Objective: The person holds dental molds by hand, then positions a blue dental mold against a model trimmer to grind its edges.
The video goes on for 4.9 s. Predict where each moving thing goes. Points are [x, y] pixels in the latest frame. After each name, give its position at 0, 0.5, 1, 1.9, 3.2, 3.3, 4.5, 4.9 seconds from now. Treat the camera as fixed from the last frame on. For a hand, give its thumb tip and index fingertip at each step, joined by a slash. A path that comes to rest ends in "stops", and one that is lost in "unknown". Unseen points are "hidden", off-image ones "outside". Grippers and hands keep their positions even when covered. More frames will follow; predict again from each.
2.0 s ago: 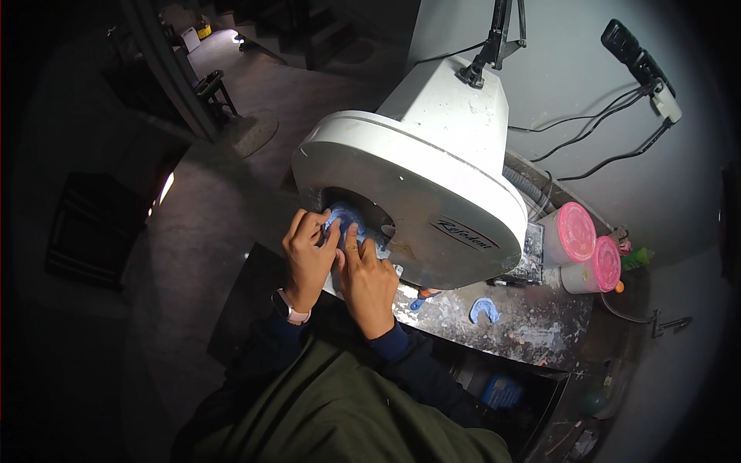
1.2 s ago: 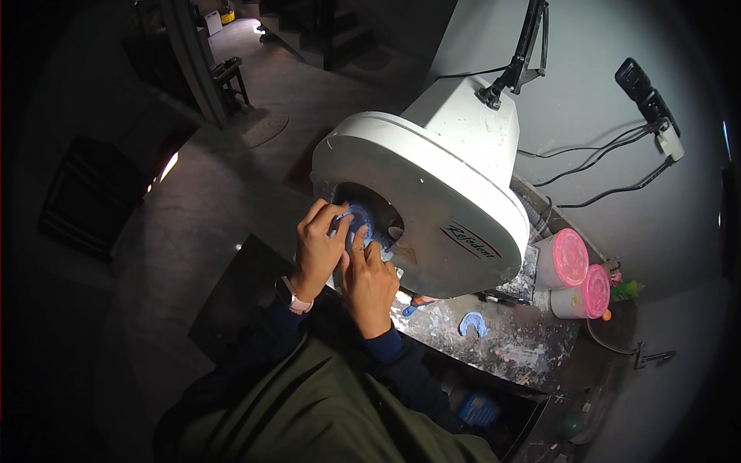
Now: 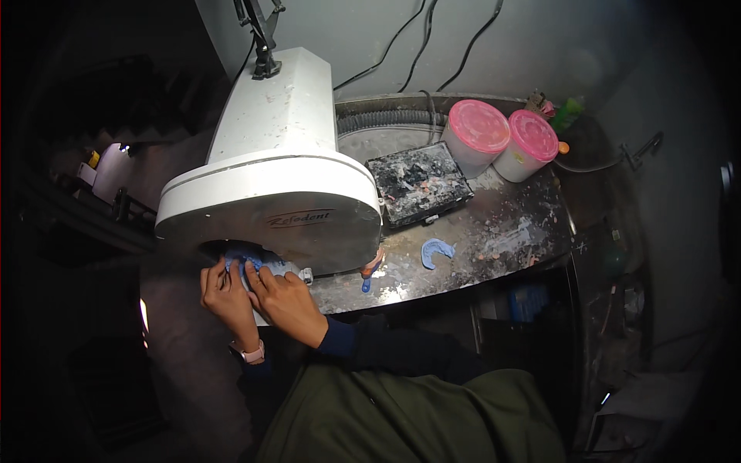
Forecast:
blue dental mold: [243, 262] [232, 266] [226, 273] [223, 276] [211, 297] [202, 302] [204, 265] [209, 260]
right hand: [251, 291]/[250, 260] [240, 294]/[239, 264] [232, 300]/[228, 273] [230, 303]/[226, 275] [226, 326]/[218, 304] [223, 328]/[218, 312] [214, 299]/[206, 272] [224, 296]/[211, 269]

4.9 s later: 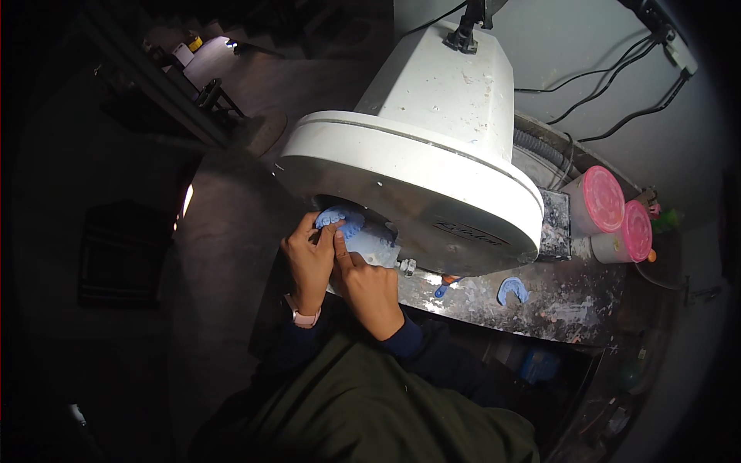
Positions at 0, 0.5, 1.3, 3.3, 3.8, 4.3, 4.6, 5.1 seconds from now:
left hand: [333, 219]/[330, 215] [335, 217]/[334, 214] [333, 220]/[332, 217] [329, 220]/[333, 216] [330, 220]/[332, 217] [333, 221]/[329, 229] stops

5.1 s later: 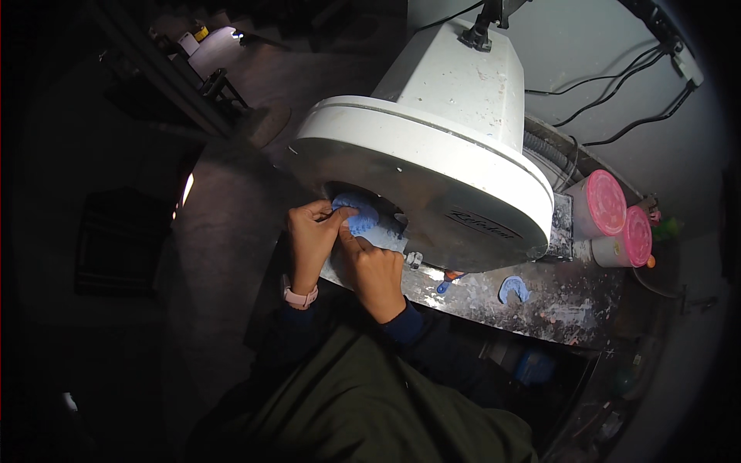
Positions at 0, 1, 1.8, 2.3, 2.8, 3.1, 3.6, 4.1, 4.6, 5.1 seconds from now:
blue dental mold: [357, 213] [357, 219] [337, 245] [341, 218] [347, 206] [348, 203] [346, 205] [347, 210] [346, 211] [346, 216]
left hand: [349, 206]/[343, 214] [346, 210]/[339, 222] [333, 233]/[333, 231] [336, 229]/[330, 205] [344, 216]/[332, 194] [345, 215]/[333, 194] [342, 215]/[329, 194] [339, 216]/[332, 199] stops
right hand: [354, 251]/[346, 217] [354, 254]/[344, 224] [334, 272]/[338, 249] [337, 245]/[342, 227] [351, 232]/[352, 209] [352, 230]/[352, 206] [347, 230]/[348, 207] [346, 235]/[349, 215] [341, 235]/[348, 216] [338, 239]/[347, 220]

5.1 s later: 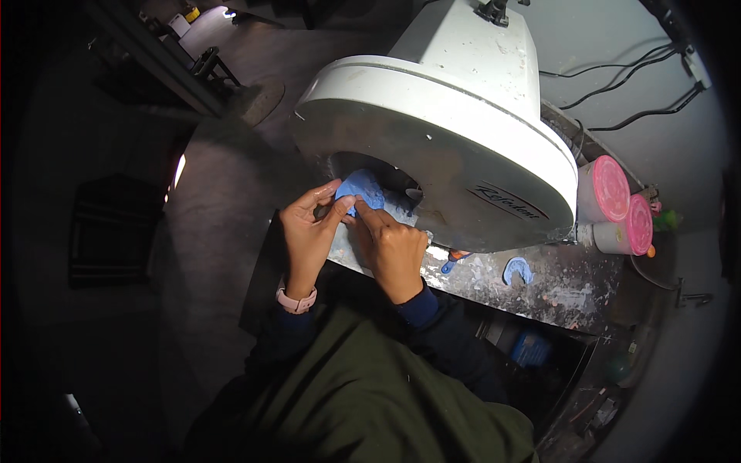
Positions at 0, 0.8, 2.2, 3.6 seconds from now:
blue dental mold: [360, 191] [354, 198] [351, 203] [356, 206]
left hand: [351, 197]/[341, 178] [345, 202]/[335, 186] [341, 205]/[331, 190] [343, 207]/[337, 197]
right hand: [351, 217]/[361, 195] [345, 224]/[354, 202] [342, 228]/[350, 210] [342, 227]/[351, 216]

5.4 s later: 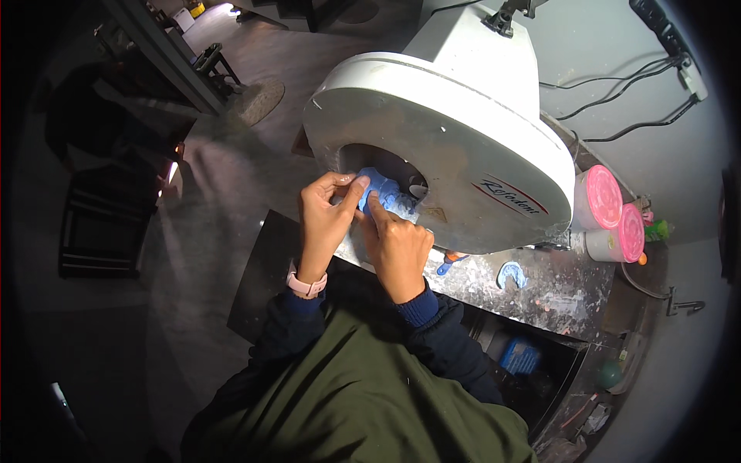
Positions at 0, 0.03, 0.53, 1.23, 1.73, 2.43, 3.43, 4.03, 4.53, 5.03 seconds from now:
blue dental mold: [376, 188] [376, 188] [375, 188] [365, 199] [341, 228] [330, 245] [362, 192] [371, 188] [369, 184] [370, 181]
left hand: [365, 176]/[360, 177] [365, 176]/[361, 177] [363, 176]/[358, 178] [350, 184]/[348, 189] [321, 212]/[320, 215] [309, 231]/[297, 237] [348, 182]/[337, 188] [357, 175]/[348, 182] [353, 172]/[347, 179] [354, 167]/[353, 172]
right hand: [361, 212]/[374, 191] [361, 212]/[374, 191] [359, 212]/[373, 192] [352, 222]/[361, 202] [331, 249]/[335, 228] [328, 267]/[327, 239] [351, 219]/[358, 196] [363, 213]/[369, 188] [357, 210]/[364, 186] [358, 209]/[368, 182]

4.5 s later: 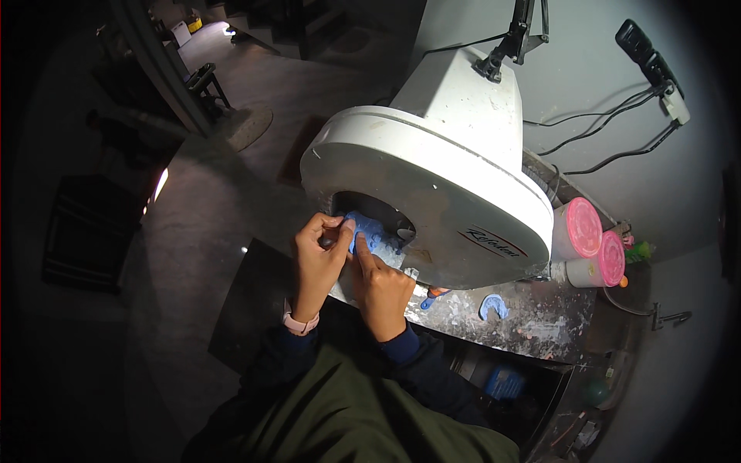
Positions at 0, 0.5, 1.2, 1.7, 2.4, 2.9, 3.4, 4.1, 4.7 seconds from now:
blue dental mold: [365, 230] [365, 228] [361, 235] [360, 236] [350, 260] [429, 312] [394, 302] [396, 257] [365, 223]
left hand: [350, 220]/[345, 226] [351, 215]/[350, 219] [352, 229]/[347, 223] [347, 230]/[344, 224] [340, 269]/[338, 239] [378, 278]/[376, 257] [388, 313]/[391, 287] [382, 289]/[377, 273] [355, 229]/[351, 215]
right hand: [352, 254]/[360, 232] [353, 253]/[363, 228] [348, 259]/[359, 234] [345, 259]/[355, 237] [362, 274]/[365, 263] [443, 317]/[445, 311] [407, 305]/[411, 293] [384, 281]/[406, 244] [377, 258]/[382, 232]

